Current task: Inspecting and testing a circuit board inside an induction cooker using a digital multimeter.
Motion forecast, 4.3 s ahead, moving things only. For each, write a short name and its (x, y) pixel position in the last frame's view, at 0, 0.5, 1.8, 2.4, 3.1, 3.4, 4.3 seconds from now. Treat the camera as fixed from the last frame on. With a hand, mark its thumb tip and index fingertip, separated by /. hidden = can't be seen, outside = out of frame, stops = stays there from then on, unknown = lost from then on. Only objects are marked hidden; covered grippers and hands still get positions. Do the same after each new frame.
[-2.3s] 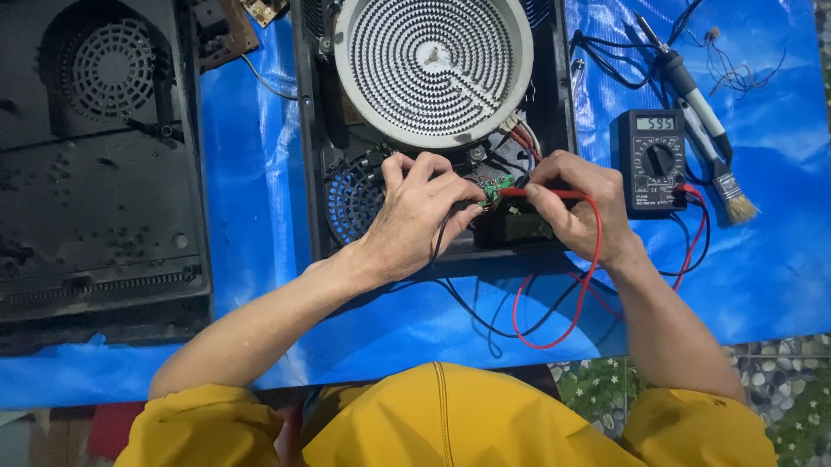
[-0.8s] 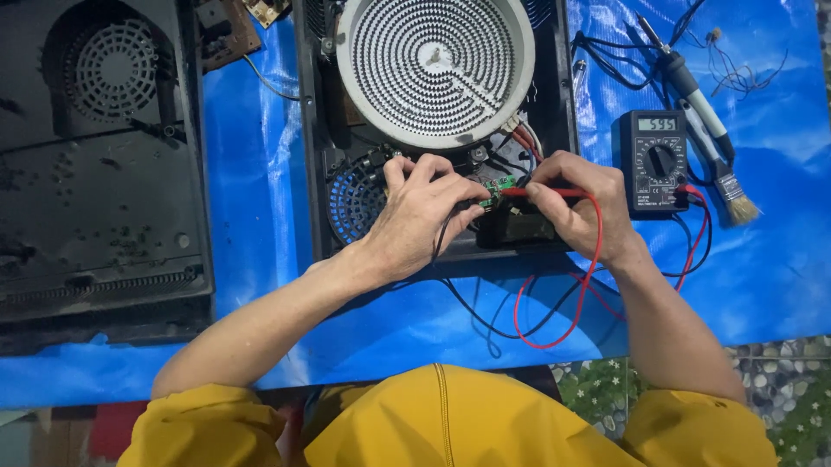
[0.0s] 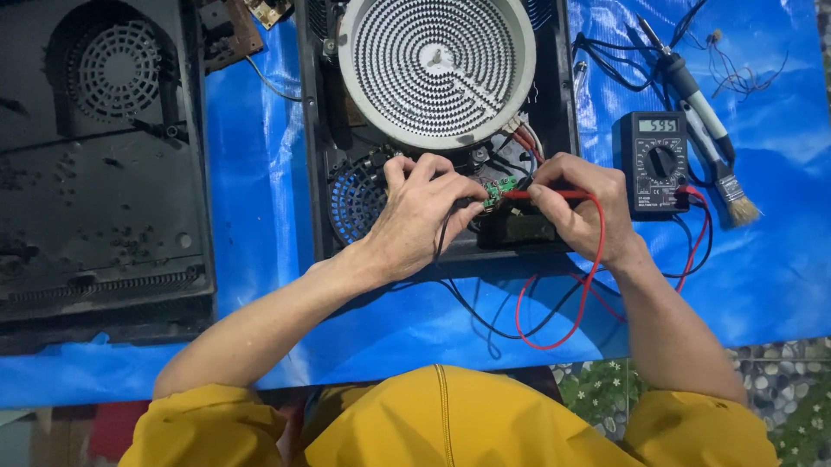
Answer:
black multimeter probe: (465, 201) (460, 198) (459, 174) (468, 181) (453, 167) (450, 163) (453, 187)
left hand: (480, 206)/(481, 198) (477, 201)/(478, 195) (457, 166)/(468, 165) (467, 178)/(477, 172) (446, 152)/(455, 158) (438, 150)/(450, 154) (463, 190)/(463, 181)
right hand: (527, 183)/(533, 191) (527, 185)/(533, 195) (521, 186)/(515, 185) (517, 185)/(514, 190) (521, 182)/(517, 186) (525, 181)/(518, 184) (521, 183)/(525, 198)

